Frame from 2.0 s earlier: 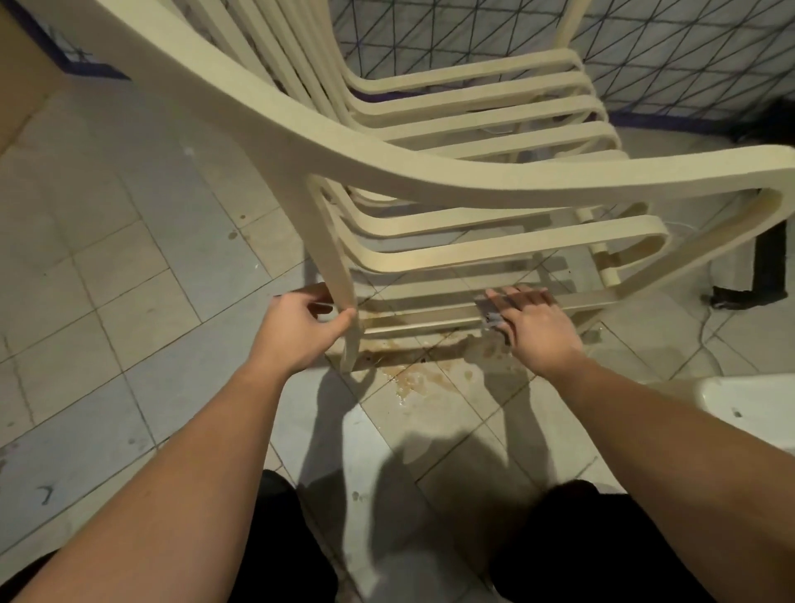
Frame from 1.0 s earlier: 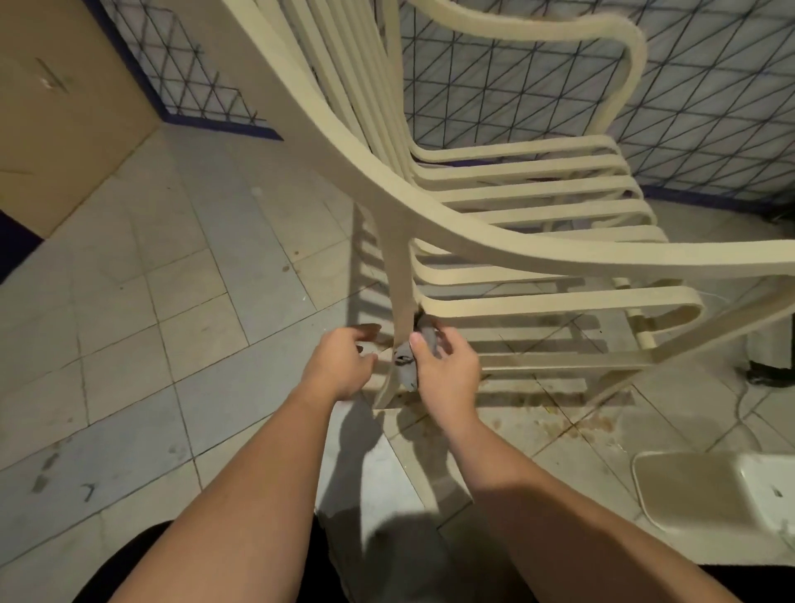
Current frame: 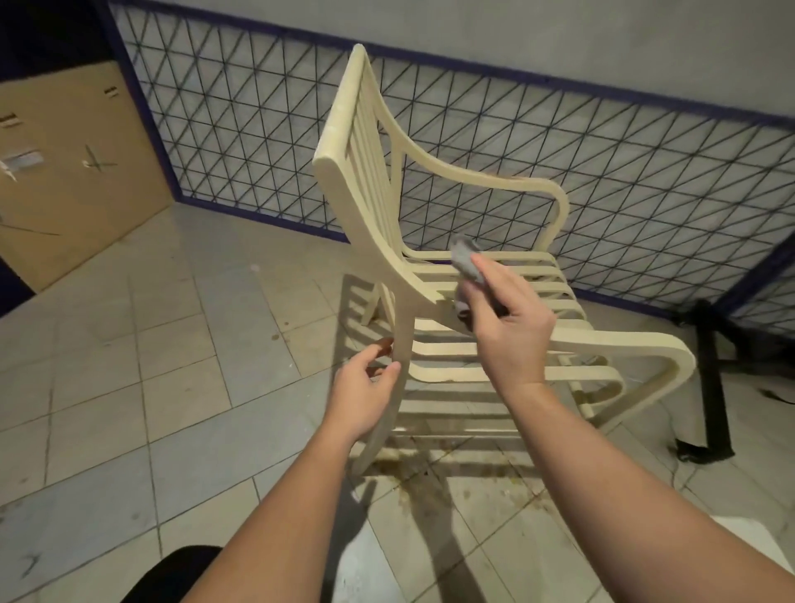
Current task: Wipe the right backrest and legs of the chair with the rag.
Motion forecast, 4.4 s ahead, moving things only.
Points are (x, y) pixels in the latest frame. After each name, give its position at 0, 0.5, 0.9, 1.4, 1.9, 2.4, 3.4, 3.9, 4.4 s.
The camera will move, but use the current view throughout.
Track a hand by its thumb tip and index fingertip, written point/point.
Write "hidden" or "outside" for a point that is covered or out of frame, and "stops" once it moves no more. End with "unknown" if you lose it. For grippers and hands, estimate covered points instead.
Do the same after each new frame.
gray rag: (468, 267) (421, 306) (508, 334) (473, 418) (405, 389) (396, 343) (399, 306) (389, 397) (376, 434)
left hand: (395, 362)/(394, 341) (398, 354)/(398, 342) (402, 350)/(401, 344) (410, 352)/(414, 338) (371, 383)/(368, 378) (403, 376)/(401, 333) (405, 325)/(414, 324) (395, 413)/(399, 423) (377, 446)/(382, 451)
right hand: (467, 288)/(474, 258) (422, 311)/(422, 270) (521, 353)/(513, 314) (474, 427)/(476, 397) (405, 380)/(417, 383) (414, 336)/(414, 353) (445, 313)/(450, 283) (451, 306)/(453, 285) (451, 304)/(456, 285)

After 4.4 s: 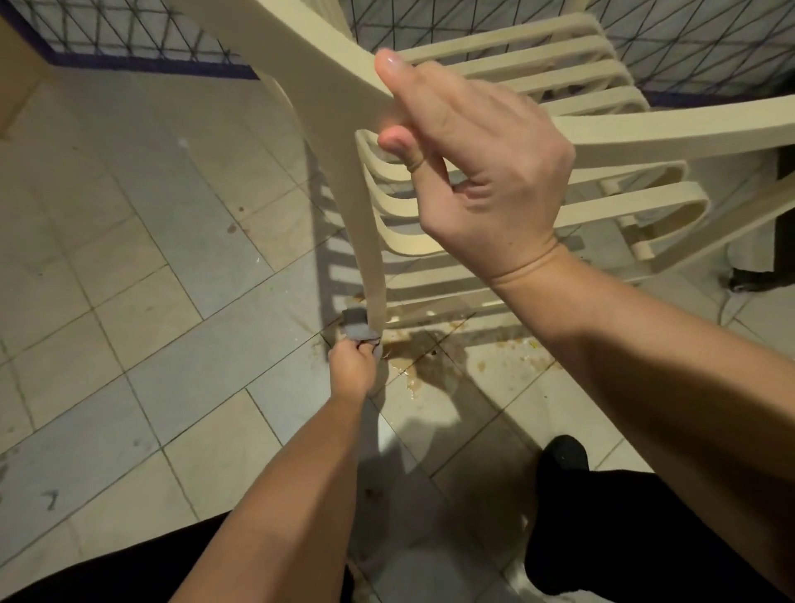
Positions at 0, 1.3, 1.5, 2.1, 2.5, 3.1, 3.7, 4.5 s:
gray rag: (360, 331) (353, 342) (367, 348) (461, 356) (410, 332) (565, 275) (501, 333) (371, 355)
left hand: (363, 345)/(372, 348) (369, 363)/(370, 362) (371, 353)/(376, 352) (425, 394)/(434, 376) (377, 298)/(374, 299) (378, 301)/(373, 307) (382, 299)/(377, 297) (379, 303)/(356, 314)
right hand: (400, 105)/(404, 51) (481, 303)/(466, 302) (471, 307)/(464, 307) (464, 360)/(452, 362) (389, 326)/(378, 323) (559, 297)/(577, 274) (505, 351)/(506, 337) (386, 339)/(371, 337)

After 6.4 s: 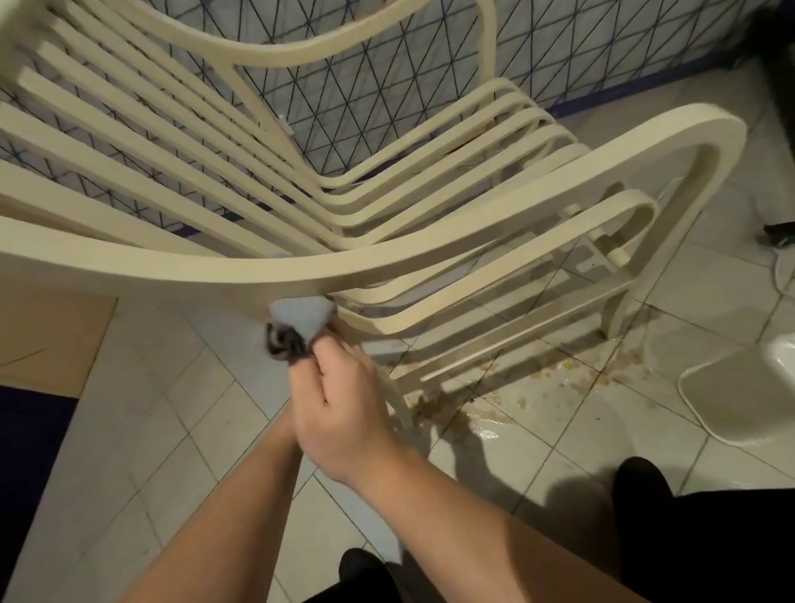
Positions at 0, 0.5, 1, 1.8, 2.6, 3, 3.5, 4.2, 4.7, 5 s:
gray rag: (298, 326) (331, 324) (424, 292) (718, 232) (606, 273) (434, 363) (414, 235) (106, 244) outside outside
right hand: (306, 347)/(287, 347) (340, 315)/(323, 309) (442, 277)/(404, 271) (754, 245)/(738, 241) (606, 310)/(595, 282) (447, 392)/(415, 370) (433, 246)/(413, 190) (152, 278)/(51, 223) outside outside

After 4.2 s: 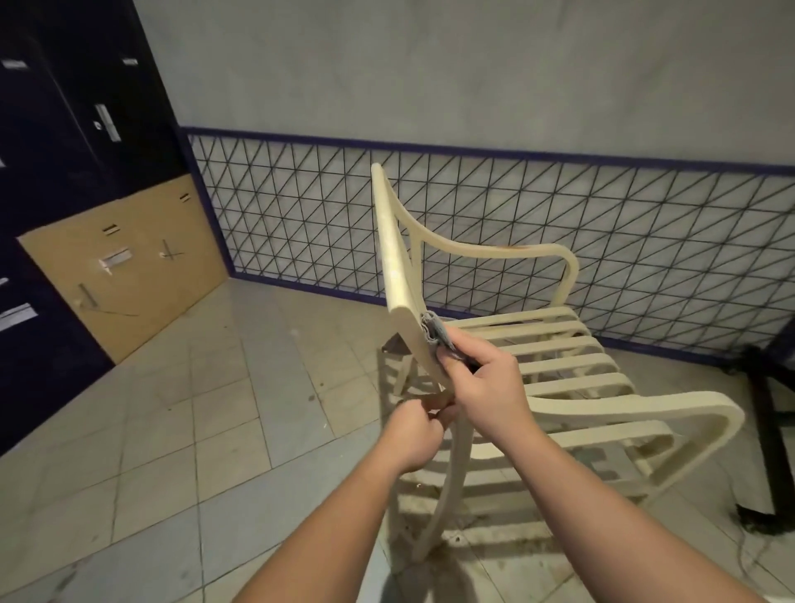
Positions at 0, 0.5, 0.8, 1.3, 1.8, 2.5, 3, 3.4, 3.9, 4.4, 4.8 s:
gray rag: (439, 336) (439, 245) (387, 294) (387, 284) (389, 275) (388, 237) (381, 244) (368, 220) (366, 219) (373, 213) (365, 155)
left hand: (449, 411)/(459, 413) (383, 311)/(397, 322) (348, 246)/(369, 260) (356, 236)/(367, 242) (339, 219)/(351, 228) (340, 212)/(352, 207) (361, 198)/(374, 212) (360, 198)/(378, 213) (355, 188)/(369, 198) (336, 199)/(349, 206) (348, 198)/(364, 207)
right hand: (441, 354)/(430, 321) (450, 240)/(439, 216) (425, 328)/(376, 294) (377, 317)/(368, 302) (374, 313)/(358, 293) (391, 246)/(380, 226) (383, 273)/(370, 245) (371, 234)/(372, 233) (371, 240)/(365, 235) (356, 231)/(344, 241) (382, 151)/(377, 156)

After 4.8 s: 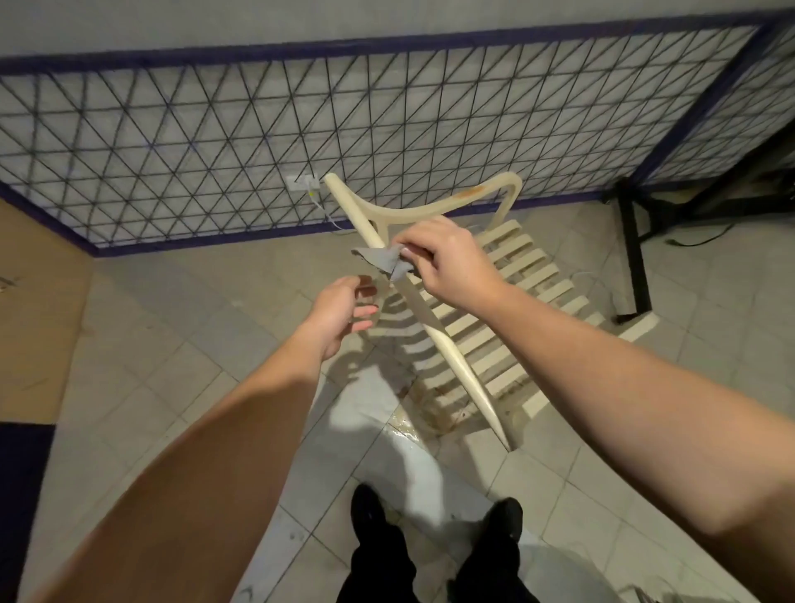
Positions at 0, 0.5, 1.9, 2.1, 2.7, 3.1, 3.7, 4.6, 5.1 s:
gray rag: (388, 260) (505, 428) (415, 312) (388, 246) (336, 227) (371, 258) (393, 255) (378, 225) (350, 177)
left hand: (358, 281)/(376, 281) (407, 313)/(419, 311) (364, 280)/(377, 276) (366, 293)/(381, 273) (301, 301)/(318, 292) (359, 253)/(369, 264) (364, 206)/(365, 225) (356, 244)/(375, 216) (336, 185)/(353, 179)
right hand: (409, 255)/(400, 257) (524, 456)/(513, 463) (418, 324)/(392, 281) (414, 242)/(401, 229) (372, 239)/(357, 234) (398, 255)/(385, 242) (405, 231)/(395, 236) (400, 283)/(399, 268) (399, 279)/(397, 267)

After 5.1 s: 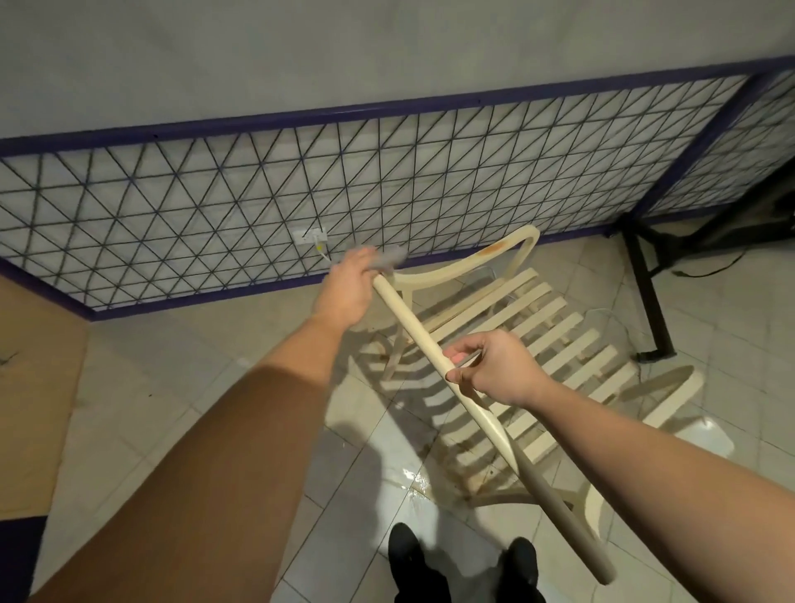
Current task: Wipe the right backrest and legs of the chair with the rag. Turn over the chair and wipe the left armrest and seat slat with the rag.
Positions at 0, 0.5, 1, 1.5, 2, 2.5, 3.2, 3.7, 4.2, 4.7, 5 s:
gray rag: (383, 259) (373, 297) (473, 396) (551, 502) (507, 429) (563, 397) (634, 393) (587, 399) (628, 441) (642, 448) (712, 404)
cream slatted armchair: (509, 361) (509, 361) (509, 361) (509, 361) (515, 378) (572, 368) (582, 346) (586, 354) (617, 386) (643, 400) (643, 400)
left hand: (370, 269)/(385, 259) (385, 303)/(385, 307) (484, 414)/(497, 438) (519, 533)/(551, 500) (473, 428)/(503, 408) (525, 393)/(548, 381) (624, 405)/(609, 395) (575, 413)/(563, 405) (623, 462)/(611, 442) (633, 475)/(607, 424) (548, 435)/(531, 403)
right hand: (450, 374)/(445, 359) (449, 373)/(447, 358) (555, 426)/(550, 434) (639, 504)/(636, 522) (579, 548)/(579, 525) (737, 545)/(724, 530) outside (730, 413)/(721, 409) (749, 428)/(720, 396) (674, 443)/(670, 442) (735, 425)/(746, 420)

